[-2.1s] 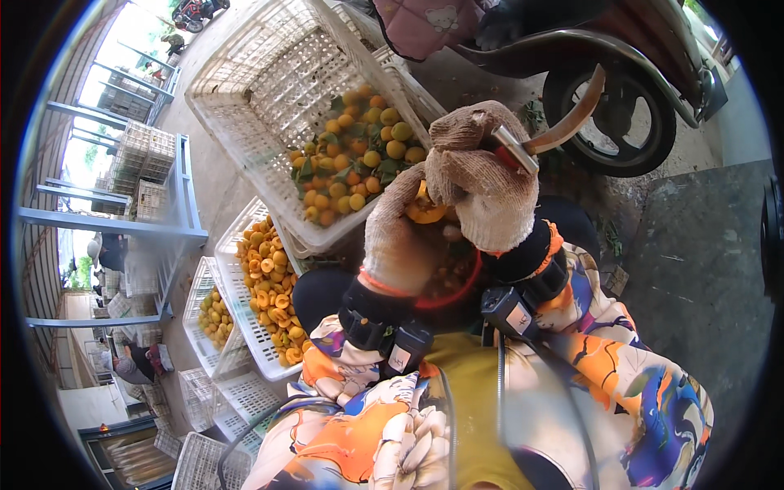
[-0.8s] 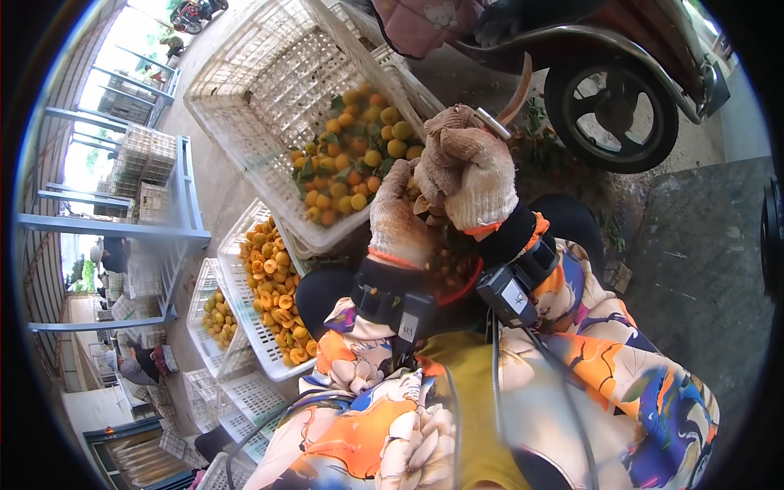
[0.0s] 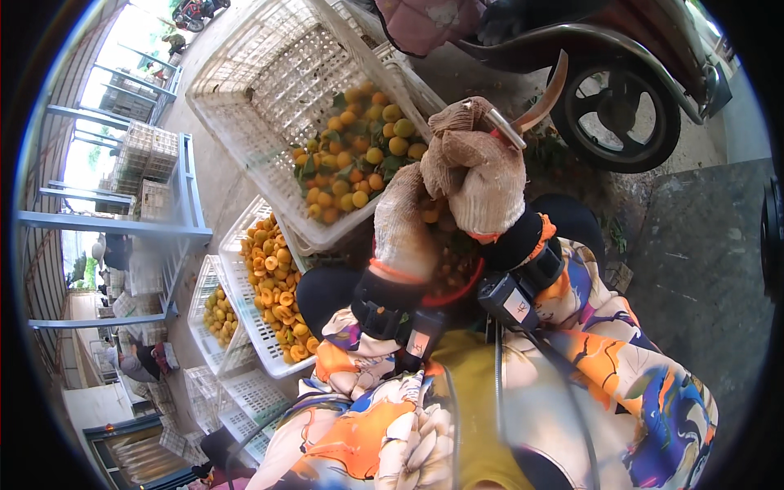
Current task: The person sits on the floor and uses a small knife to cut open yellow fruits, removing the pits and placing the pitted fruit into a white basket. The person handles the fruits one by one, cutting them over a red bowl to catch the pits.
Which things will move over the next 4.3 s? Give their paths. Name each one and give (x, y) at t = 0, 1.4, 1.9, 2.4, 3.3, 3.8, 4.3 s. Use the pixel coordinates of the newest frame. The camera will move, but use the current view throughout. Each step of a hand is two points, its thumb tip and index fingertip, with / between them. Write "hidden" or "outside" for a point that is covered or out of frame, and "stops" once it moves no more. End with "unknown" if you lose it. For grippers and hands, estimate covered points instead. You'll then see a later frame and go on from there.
curved knife with red handle: (512, 129) (393, 191) (430, 164) (435, 170) (433, 171) (414, 172) (432, 175)
left hand: (447, 192)/(436, 164) (358, 178)/(377, 174) (245, 244)/(247, 236) (286, 266)/(273, 254) (281, 242)/(268, 235) (319, 296)/(306, 285) (295, 303)/(285, 289)
right hand: (448, 140)/(440, 126) (386, 216)/(382, 202) (433, 189)/(426, 177) (434, 192)/(433, 184) (430, 193)/(428, 183) (415, 194)/(411, 188) (433, 201)/(426, 188)

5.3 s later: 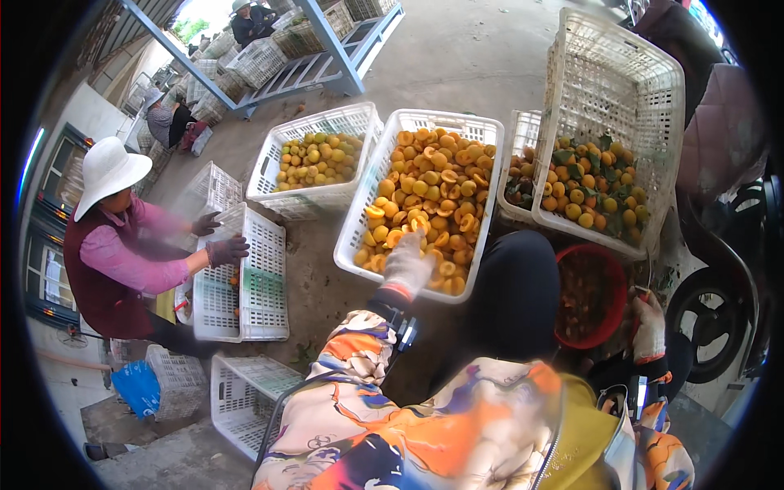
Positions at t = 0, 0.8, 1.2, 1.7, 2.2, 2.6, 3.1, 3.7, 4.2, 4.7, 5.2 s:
curved knife with red handle: (646, 289) (635, 290) (629, 279) (633, 282) (697, 229) (700, 226) (692, 226) (683, 239) (665, 249) (662, 247) (672, 257)
yellow apricot: hidden hidden hidden hidden hidden hidden hidden (603, 279) (615, 230) (648, 232) (658, 244)
left hand: (432, 253)/(419, 230) (325, 200)/(300, 187) (338, 212)/(313, 200) (354, 215)/(331, 206) (478, 153)/(471, 133) (582, 186)/(583, 180) (579, 187)/(579, 180) (604, 260)/(608, 263) (609, 227)/(616, 209) (649, 240)/(648, 211) (657, 236)/(661, 224)
right hand: (637, 299)/(634, 289) (622, 306)/(625, 289) (617, 301)/(619, 282) (621, 299)/(623, 283) (694, 239)/(686, 231) (693, 235)/(689, 226) (686, 235)/(681, 222) (680, 242)/(673, 233) (656, 263)/(649, 254) (659, 260)/(648, 246) (670, 272)/(661, 270)

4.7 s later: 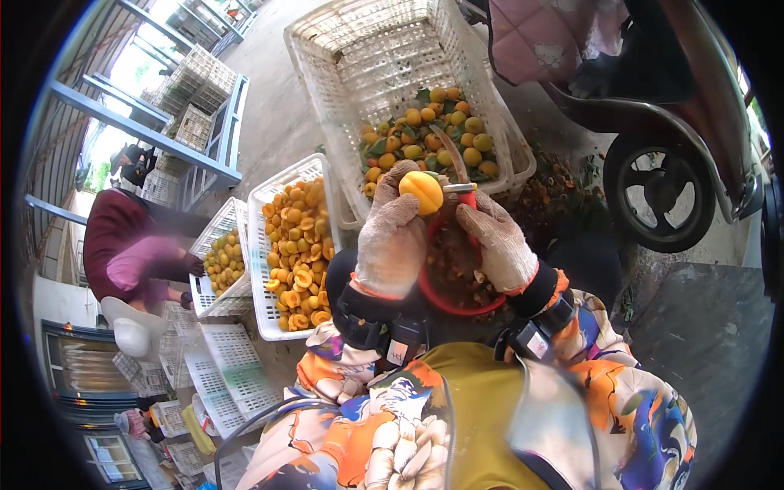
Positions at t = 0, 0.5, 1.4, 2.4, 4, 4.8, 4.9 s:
curved knife with red handle: (464, 187) (485, 189) (493, 179) (476, 207) (467, 215) (464, 215) (472, 214)
yellow apricot: (420, 192) (447, 192) (470, 182) (451, 187) (463, 201) (455, 198) (462, 198)
left hand: (417, 203)/(415, 168) (429, 190)/(447, 166) (471, 190)/(461, 157) (449, 202)/(441, 142) (472, 218)/(466, 168) (462, 206)/(457, 174) (459, 199)/(460, 174)
right hand: (462, 206)/(447, 197) (485, 209)/(480, 210) (488, 192)/(475, 195) (475, 239)/(473, 227) (466, 222)/(466, 218) (460, 222)/(458, 215) (461, 218)/(455, 211)

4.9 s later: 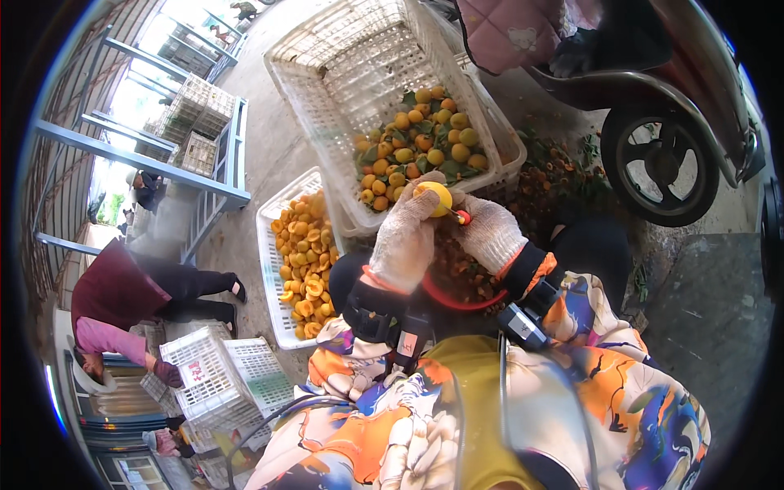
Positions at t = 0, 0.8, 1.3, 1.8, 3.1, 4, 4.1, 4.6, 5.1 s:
curved knife with red handle: (453, 212) (451, 212) (453, 220) (473, 192) (497, 173) (545, 177) (550, 178) (556, 157) (546, 161)
yellow apricot: (432, 198) (435, 198) (442, 208) (423, 216) (399, 207) (466, 222) (472, 227) (482, 222) (476, 225)
left hand: (428, 200)/(430, 175) (446, 203)/(430, 175) (450, 222)/(444, 185) (420, 218)/(432, 184) (388, 196)/(397, 183) (458, 195)/(473, 183) (468, 201)/(475, 183) (467, 187)/(483, 179) (459, 191)/(477, 194)
right hand: (443, 217)/(438, 211) (446, 224)/(448, 216) (441, 224)/(440, 206) (449, 213)/(446, 182) (492, 148)/(484, 147) (494, 166)/(494, 147) (497, 161)/(497, 148) (528, 138)/(520, 149) (519, 142)/(506, 150)

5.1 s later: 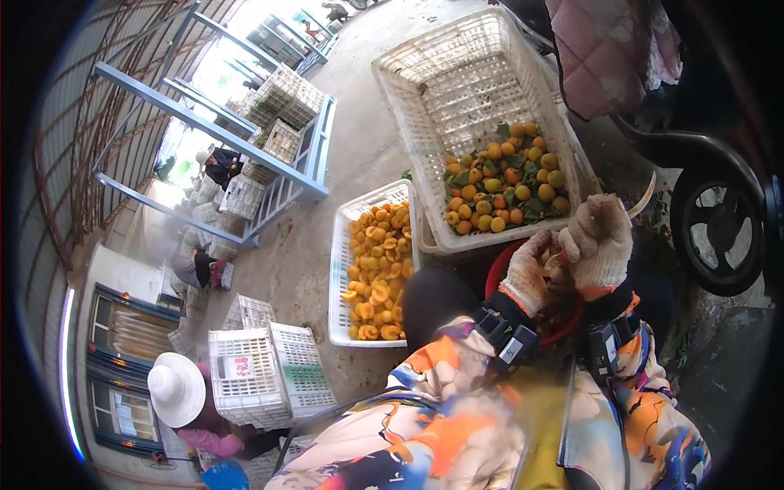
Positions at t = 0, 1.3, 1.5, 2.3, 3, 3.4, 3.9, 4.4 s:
curved knife with red handle: (628, 214) (585, 198) (598, 171) (595, 178) (548, 204) (541, 220) (553, 205) (558, 216)
yellow apricot: hidden hidden hidden hidden (516, 208) (523, 223) (527, 208) (509, 200)
left hand: (545, 227)/(561, 233) (387, 206)/(377, 195) (418, 205)/(416, 196) (493, 156)/(490, 144) (504, 186)/(519, 194) (513, 201)/(526, 205) (519, 209)/(518, 188) (495, 197)/(517, 185)
right hand: (609, 193)/(597, 198) (577, 215)/(572, 199) (590, 184)/(581, 169) (588, 186)/(581, 176) (545, 219)/(549, 222) (536, 236)/(545, 238) (541, 219)/(532, 222) (542, 239)/(536, 235)

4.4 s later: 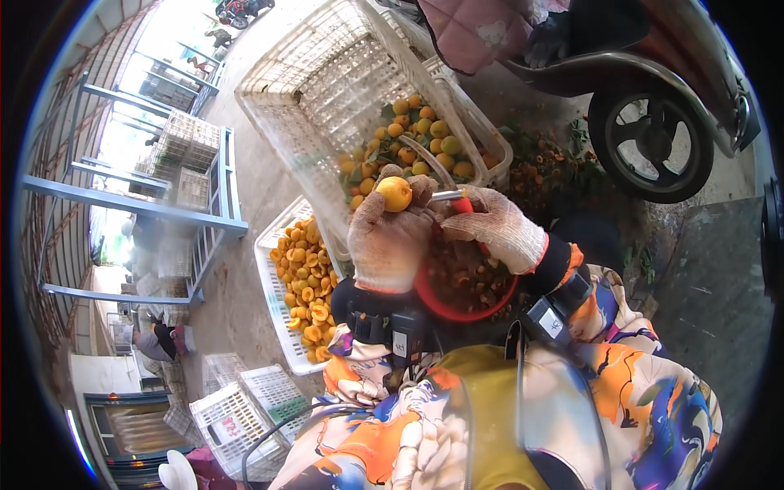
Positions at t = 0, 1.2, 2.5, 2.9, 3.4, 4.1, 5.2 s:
curved knife with red handle: (452, 194) (440, 216) (425, 222) (424, 216) (420, 218) (484, 154) (544, 156)
yellow apricot: (393, 194) (420, 205) (432, 225) (419, 212) (422, 218) (353, 245) (465, 224)
left hand: (377, 197)/(398, 175) (424, 224)/(421, 173) (439, 241)/(430, 199) (419, 233)/(417, 195) (423, 227)/(421, 198) (330, 227)/(348, 221) (467, 206)/(467, 185)
right hand: (441, 225)/(435, 222) (437, 230)/(440, 228) (434, 234)/(436, 224) (437, 223)/(431, 184) (431, 242)/(418, 232) (459, 163)/(442, 157) (491, 150)/(492, 153)

